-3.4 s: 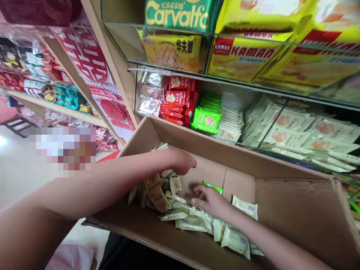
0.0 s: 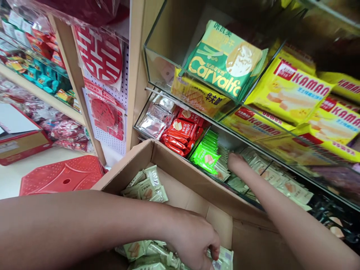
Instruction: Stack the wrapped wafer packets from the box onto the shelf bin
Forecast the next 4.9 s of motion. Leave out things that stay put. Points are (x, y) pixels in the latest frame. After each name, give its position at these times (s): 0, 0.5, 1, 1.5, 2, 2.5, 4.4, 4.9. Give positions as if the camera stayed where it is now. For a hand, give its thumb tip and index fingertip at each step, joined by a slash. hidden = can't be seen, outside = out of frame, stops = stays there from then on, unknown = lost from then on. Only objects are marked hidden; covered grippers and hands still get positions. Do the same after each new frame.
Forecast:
pale green wafer packet: hidden hidden hidden hidden (197, 212) (242, 213) (225, 174) (225, 174)
left hand: outside/(218, 267) outside/(214, 264) outside/(192, 250) (180, 201)/(183, 199) (196, 208)/(198, 200) (227, 194)/(226, 193) unknown
right hand: (223, 160)/(225, 160) (220, 152)/(220, 158) (229, 148)/(228, 153) (160, 256)/(159, 233) (203, 209)/(194, 206) (250, 224)/(239, 211) (200, 236)/(193, 233) (225, 219)/(219, 201)

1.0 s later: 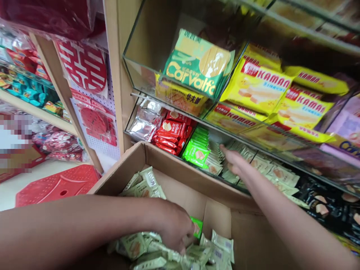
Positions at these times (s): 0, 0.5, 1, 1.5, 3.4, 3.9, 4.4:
pale green wafer packet: hidden hidden (191, 205) (230, 200) (216, 167) stops
pale green wafer packet: hidden hidden hidden hidden hidden (204, 217) (261, 181)
left hand: (185, 259)/(188, 241) (175, 197)/(179, 195) (189, 201)/(192, 194) (214, 185)/(215, 185) unknown
right hand: (219, 142)/(219, 147) (160, 250)/(158, 230) (195, 202)/(188, 200) (236, 209)/(228, 199) (196, 227)/(190, 226) (215, 208)/(211, 192) (256, 182)/(265, 185)

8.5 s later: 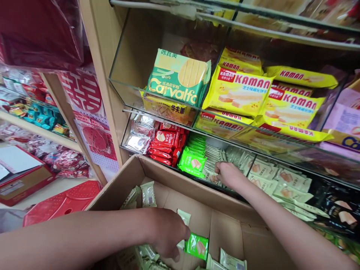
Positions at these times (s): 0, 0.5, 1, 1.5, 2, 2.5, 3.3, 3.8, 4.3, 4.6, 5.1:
pale green wafer packet: hidden hidden (212, 239) (213, 235) (248, 183) (214, 177) (213, 178) (213, 178) (213, 178) (213, 178) hidden
pale green wafer packet: hidden hidden hidden hidden hidden hidden hidden hidden (191, 266) (212, 234) (236, 180)
left hand: (176, 261)/(183, 245) outside (217, 223)/(211, 217) (215, 249)/(212, 221) (208, 233)/(214, 215) (200, 267)/(212, 255) outside unknown
right hand: (219, 178)/(216, 176) (220, 199)/(218, 197) (211, 245)/(204, 232) (217, 238)/(212, 221) (246, 185)/(252, 179) (220, 177)/(218, 175) (219, 184)/(215, 183) unknown

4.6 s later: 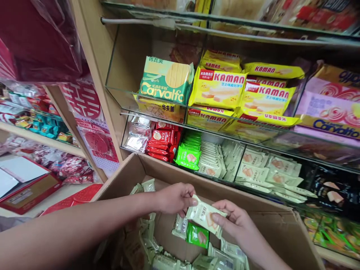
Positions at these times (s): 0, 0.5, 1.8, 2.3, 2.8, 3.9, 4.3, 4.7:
pale green wafer packet: (206, 216) (227, 168) hidden (211, 169) stops
pale green wafer packet: hidden hidden hidden hidden (192, 228) (209, 206) (203, 214) (205, 217)
left hand: (206, 204)/(194, 201) (199, 219)/(199, 212) unknown
right hand: (212, 212)/(210, 211) (231, 172)/(228, 167) (206, 179)/(201, 172) unknown

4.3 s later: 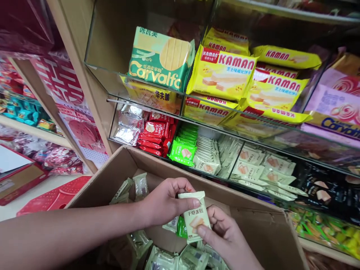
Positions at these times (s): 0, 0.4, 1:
pale green wafer packet: (195, 216) (198, 220) (196, 198)
left hand: (203, 204)/(193, 199) (205, 204)/(194, 203) (196, 195)/(197, 175)
right hand: (199, 224)/(202, 229) (204, 229)/(208, 208) (207, 204)/(201, 190)

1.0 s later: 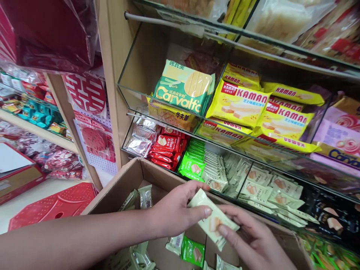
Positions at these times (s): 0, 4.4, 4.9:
pale green wafer packet: (213, 218) (196, 193) (194, 193)
left hand: (215, 215)/(212, 194) (197, 197)/(202, 191) (197, 198)/(202, 191)

